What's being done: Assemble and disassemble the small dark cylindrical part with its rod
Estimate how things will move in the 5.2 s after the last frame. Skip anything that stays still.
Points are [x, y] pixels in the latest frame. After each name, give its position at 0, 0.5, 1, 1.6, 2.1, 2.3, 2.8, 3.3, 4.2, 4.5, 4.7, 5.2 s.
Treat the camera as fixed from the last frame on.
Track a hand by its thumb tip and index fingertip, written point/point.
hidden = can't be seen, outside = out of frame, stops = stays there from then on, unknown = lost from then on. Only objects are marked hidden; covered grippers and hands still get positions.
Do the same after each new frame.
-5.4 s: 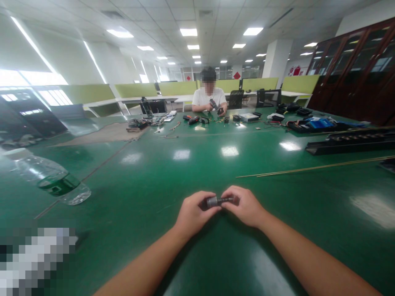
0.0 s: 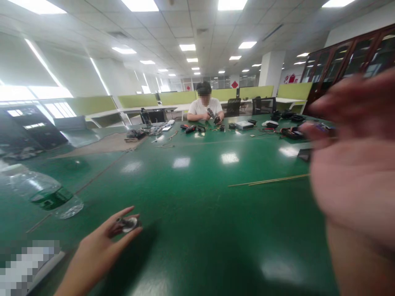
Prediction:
small dark cylindrical part with rod: [128, 223] [189, 201] [189, 205] [206, 203] [213, 207] [213, 209] [212, 207] [211, 208] [208, 205] stops
left hand: [148, 223]/[140, 205] [195, 208]/[194, 191] [195, 212]/[194, 204] [205, 207]/[207, 200] [213, 214]/[215, 204] [215, 217]/[218, 206] [214, 214]/[215, 203] [214, 215]/[215, 203] [210, 211]/[212, 200] [209, 210]/[211, 198] stops

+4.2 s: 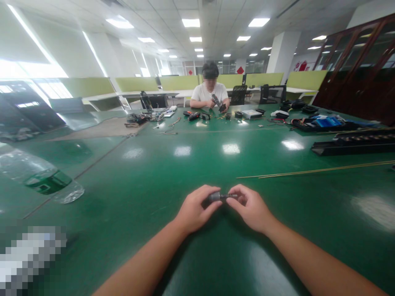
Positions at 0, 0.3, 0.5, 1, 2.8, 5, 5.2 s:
small dark cylindrical part with rod: [217, 197] [216, 196] [215, 195] [215, 195] hidden [151, 209] [206, 196]
left hand: [219, 204]/[221, 192] [218, 202]/[220, 190] [218, 202]/[219, 190] [217, 201]/[218, 189] [166, 223]/[160, 201] [172, 213]/[166, 192] [212, 204]/[211, 193]
right hand: [228, 199]/[228, 197] [229, 198]/[229, 196] [230, 197]/[230, 195] [231, 196]/[231, 195] [229, 200]/[229, 205] [227, 218]/[218, 209] [228, 210]/[223, 196]

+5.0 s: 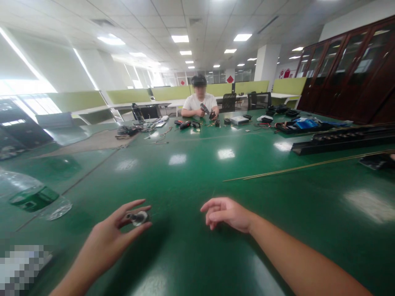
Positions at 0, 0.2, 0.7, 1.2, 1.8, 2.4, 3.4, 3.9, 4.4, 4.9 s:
small dark cylindrical part with rod: [138, 218] [192, 201] [204, 203] [205, 206] [205, 206] [205, 204] [204, 201] [206, 203] [205, 202] [203, 199]
left hand: [159, 220]/[154, 201] [198, 208]/[197, 198] [206, 210]/[206, 197] [208, 210]/[207, 203] [206, 210]/[207, 203] [208, 210]/[207, 201] [208, 206]/[208, 198] [209, 208]/[209, 200] [208, 206]/[208, 197] [206, 204]/[206, 196]
right hand: [209, 220]/[203, 212] [212, 212]/[209, 200] [217, 212]/[211, 197] [216, 211]/[210, 202] [214, 211]/[208, 205] [213, 211]/[209, 204] [217, 207]/[213, 190] [215, 205]/[211, 202] [214, 203]/[213, 200] [215, 200]/[215, 197]

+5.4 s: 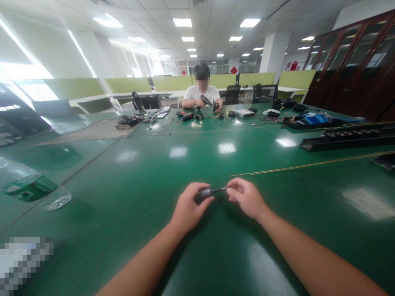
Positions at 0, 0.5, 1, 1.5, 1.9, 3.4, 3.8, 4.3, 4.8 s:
small dark cylindrical part with rod: [207, 192] [172, 181] [151, 202] [115, 236] [65, 285] [65, 285] [132, 243] [182, 212] [209, 196]
left hand: [210, 197]/[209, 189] [181, 184]/[176, 179] unknown
right hand: [227, 190]/[228, 190] [228, 182]/[229, 196] [225, 185]/[226, 200] [217, 198]/[218, 203] [219, 199]/[213, 204] [212, 210]/[202, 205] [211, 210]/[203, 205] [212, 211]/[203, 206] [229, 199]/[221, 190]

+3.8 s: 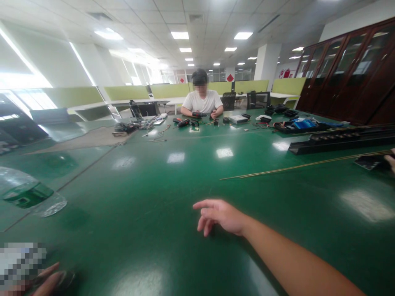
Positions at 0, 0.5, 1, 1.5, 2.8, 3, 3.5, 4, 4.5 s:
small dark cylindrical part with rod: [123, 243] [172, 214] [199, 199] [200, 202] [197, 201] [200, 204] stops
right hand: [199, 212]/[193, 208] [199, 213]/[193, 209] [219, 202]/[211, 194] [221, 204]/[210, 197] [217, 206]/[211, 198] [215, 207]/[209, 196] [212, 210]/[208, 202] [210, 210]/[207, 206] [211, 209]/[208, 206]

